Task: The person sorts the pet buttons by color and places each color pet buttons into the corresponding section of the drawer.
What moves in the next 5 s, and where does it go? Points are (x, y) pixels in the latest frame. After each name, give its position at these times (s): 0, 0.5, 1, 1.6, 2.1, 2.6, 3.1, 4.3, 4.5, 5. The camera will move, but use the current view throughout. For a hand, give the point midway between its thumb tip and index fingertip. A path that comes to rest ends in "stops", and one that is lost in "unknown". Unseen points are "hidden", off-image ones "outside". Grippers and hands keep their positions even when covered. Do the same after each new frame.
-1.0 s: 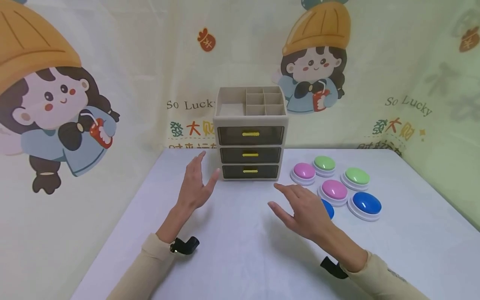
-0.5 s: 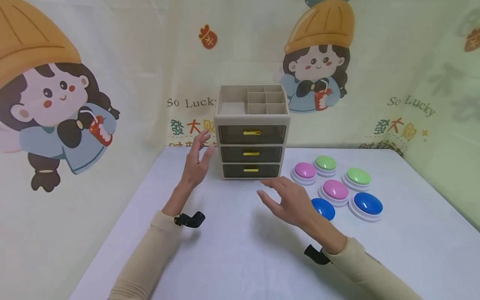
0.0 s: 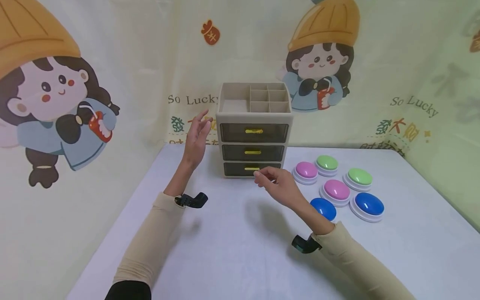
translucent gray drawer with yellow handle: (254, 133) (254, 133) (254, 133) (254, 132) (255, 135) (256, 145) (258, 153) (258, 158) stops
left hand: (207, 115) (214, 107) (218, 110) (217, 112) stops
right hand: (254, 178) (252, 161) (253, 142) (254, 132) (254, 138) (257, 148) (261, 159) (261, 182) (268, 186) (287, 196)

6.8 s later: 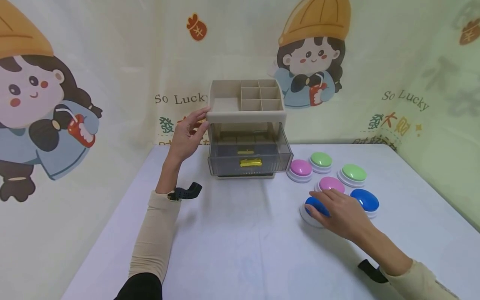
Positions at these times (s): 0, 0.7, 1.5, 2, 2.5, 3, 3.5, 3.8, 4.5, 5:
green pet button: (353, 175) (353, 175) (353, 175) (353, 175) (353, 175) (353, 175) (351, 175) (351, 175) (360, 163) (347, 151)
right hand: (310, 205) (318, 199) (340, 180) (347, 169) (356, 166) (356, 169) (354, 173) (354, 172) (365, 157) (349, 144)

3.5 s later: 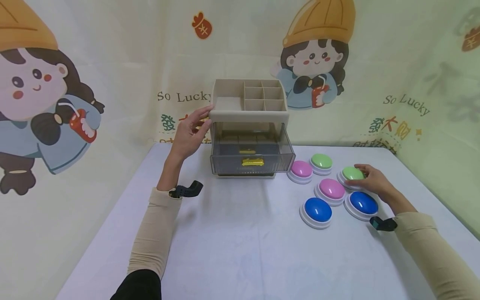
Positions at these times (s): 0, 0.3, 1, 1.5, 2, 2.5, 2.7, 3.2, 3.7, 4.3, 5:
green pet button: (353, 177) (352, 177) (361, 165) (347, 153) (338, 150) (335, 147) (335, 147) (335, 143) (323, 143) (300, 141) (279, 137)
right hand: (354, 175) (354, 175) (365, 159) (351, 146) (339, 145) (334, 144) (333, 146) (332, 143) (323, 142) (299, 140) (278, 134)

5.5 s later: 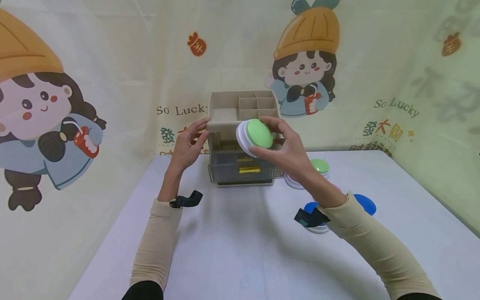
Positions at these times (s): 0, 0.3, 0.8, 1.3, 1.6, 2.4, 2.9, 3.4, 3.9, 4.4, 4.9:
green pet button: (254, 137) (250, 139) (241, 142) (234, 146) (231, 150) (230, 162) stops
right hand: (256, 133) (249, 135) (237, 138) (230, 142) (226, 146) (224, 145) (228, 143) (238, 146) (251, 149) (271, 144) (289, 138)

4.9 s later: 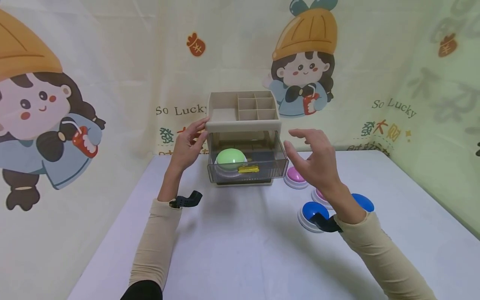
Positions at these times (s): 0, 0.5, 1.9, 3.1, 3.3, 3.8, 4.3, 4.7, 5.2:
right hand: (288, 138) (299, 133) (307, 144) (314, 154) (315, 156) (316, 159) (316, 160) (314, 162) (313, 166)

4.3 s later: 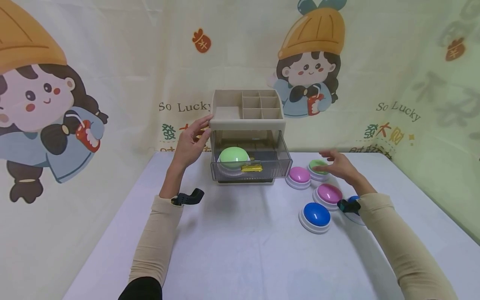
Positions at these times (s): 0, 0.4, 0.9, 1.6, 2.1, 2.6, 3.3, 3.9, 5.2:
green pet button: (318, 170) (318, 170) (318, 169) (318, 168) (320, 164) (315, 161) (320, 151) (323, 145) (312, 139)
right hand: (318, 161) (317, 163) (315, 167) (318, 167) (322, 161) (319, 156) (322, 150) (325, 145) (317, 135)

